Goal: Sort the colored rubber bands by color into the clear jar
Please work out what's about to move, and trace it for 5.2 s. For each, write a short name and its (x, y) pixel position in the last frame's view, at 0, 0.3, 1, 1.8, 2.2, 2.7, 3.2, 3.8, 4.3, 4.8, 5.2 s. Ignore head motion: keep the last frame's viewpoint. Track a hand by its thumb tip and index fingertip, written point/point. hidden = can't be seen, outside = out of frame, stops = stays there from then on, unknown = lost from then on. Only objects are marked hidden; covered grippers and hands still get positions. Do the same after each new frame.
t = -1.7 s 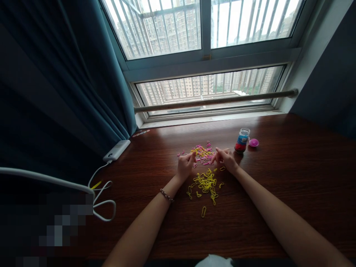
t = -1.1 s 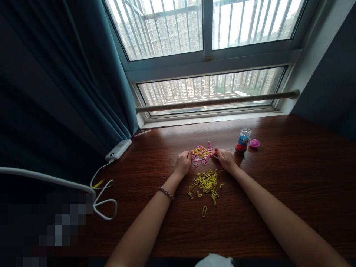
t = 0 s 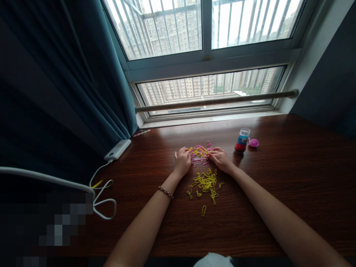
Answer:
yellow paper clip: (191, 149) (186, 153) (186, 152) (214, 166) hidden hidden hidden hidden hidden hidden hidden
yellow paper clip: hidden hidden hidden hidden hidden hidden (190, 152) (192, 152) (199, 158) hidden hidden
left hand: (190, 154)/(193, 153) (187, 153)/(188, 153) (184, 150)/(187, 150) (210, 169)/(215, 166) (193, 155)/(194, 154) (189, 157)/(195, 154) (188, 155)/(192, 152) (193, 152)/(194, 153) (202, 158)/(202, 162) (196, 155)/(198, 153) (196, 154)/(196, 150)
right hand: (209, 155)/(206, 159) (212, 152)/(207, 156) (215, 152)/(212, 152) (212, 155)/(206, 153) (216, 157)/(209, 160) (209, 162)/(203, 164) (208, 161)/(203, 162) (211, 153)/(208, 154) (214, 149)/(213, 161) (220, 145)/(213, 148) (213, 150)/(209, 152)

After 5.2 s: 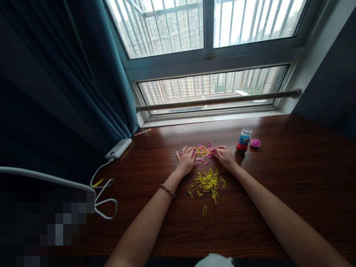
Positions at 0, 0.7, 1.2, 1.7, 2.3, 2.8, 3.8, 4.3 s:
yellow paper clip: (196, 151) (187, 151) (194, 151) (201, 157) hidden hidden hidden hidden
left hand: (197, 154)/(197, 150) (188, 150)/(188, 149) (194, 152)/(195, 151) (202, 158)/(204, 159) (197, 157)/(201, 155) (191, 155)/(195, 152) (187, 149)/(187, 147) (192, 150)/(193, 149)

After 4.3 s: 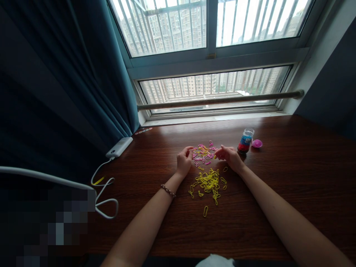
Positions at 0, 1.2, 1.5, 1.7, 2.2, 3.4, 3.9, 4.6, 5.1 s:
yellow paper clip: hidden hidden hidden (218, 148) (210, 164) hidden hidden hidden hidden
yellow paper clip: hidden hidden hidden hidden hidden (215, 149) (210, 155) (202, 166) hidden
left hand: (193, 150)/(194, 149) (195, 157)/(200, 155) (194, 158)/(200, 155) (194, 156)/(198, 153) (191, 152)/(192, 150) (196, 156)/(201, 153) (196, 157)/(200, 156) (196, 153)/(197, 150) (197, 153)/(198, 150)
right hand: (222, 146)/(215, 155) (218, 151)/(215, 152) (217, 152)/(214, 150) (220, 148)/(217, 148) (210, 162)/(210, 165) (218, 151)/(213, 150) (212, 156)/(210, 155) (207, 162)/(203, 168) (213, 153)/(211, 157)

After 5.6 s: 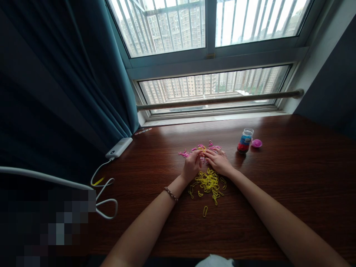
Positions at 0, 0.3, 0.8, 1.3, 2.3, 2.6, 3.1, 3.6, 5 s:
left hand: (201, 157)/(205, 153) (197, 154)/(199, 153) (200, 158)/(204, 159) (195, 155)/(197, 155) (207, 162)/(210, 158) (205, 159)/(207, 155) (208, 160)/(207, 155) (208, 161)/(206, 154) (195, 152)/(196, 150)
right hand: (206, 159)/(203, 153) (212, 153)/(209, 152) (216, 150)/(216, 151) (220, 148)/(217, 146) (221, 153)/(216, 152) (221, 154)/(215, 154) (222, 153)/(214, 151) (223, 153)/(215, 148) (212, 152)/(209, 151)

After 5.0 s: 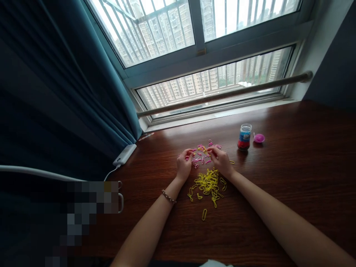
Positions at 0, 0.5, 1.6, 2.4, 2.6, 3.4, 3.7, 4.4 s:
yellow paper clip: hidden hidden hidden (195, 148) (192, 148) (194, 152) (203, 158) hidden
left hand: (193, 154)/(194, 151) (197, 158)/(199, 155) (201, 158)/(202, 151) (198, 156)/(198, 149) (194, 154)/(194, 148) (193, 155)/(195, 154) (203, 162)/(206, 158) (196, 156)/(198, 156)
right hand: (209, 152)/(206, 152) (213, 149)/(209, 152) (207, 157)/(204, 155) (208, 156)/(204, 155) (210, 154)/(208, 154) (212, 149)/(209, 154) (214, 148)/(210, 154) (204, 159)/(202, 151)

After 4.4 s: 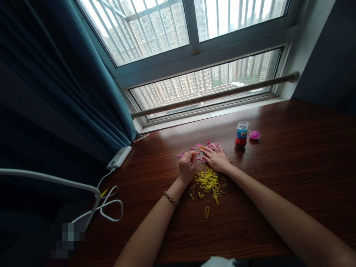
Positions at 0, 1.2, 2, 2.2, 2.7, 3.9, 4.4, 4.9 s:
left hand: (196, 155)/(198, 155) (203, 159)/(205, 153) (199, 157)/(203, 153) (195, 155)/(197, 152) (196, 155)/(196, 152) (197, 153)/(198, 149) (200, 155)/(201, 152) (194, 154)/(196, 151)
right hand: (203, 157)/(200, 150) (210, 152)/(209, 153) (207, 153)/(206, 153) (206, 153)/(208, 155) (204, 156)/(206, 159) (215, 144)/(211, 149) (216, 143)/(213, 150) (210, 149)/(210, 162)

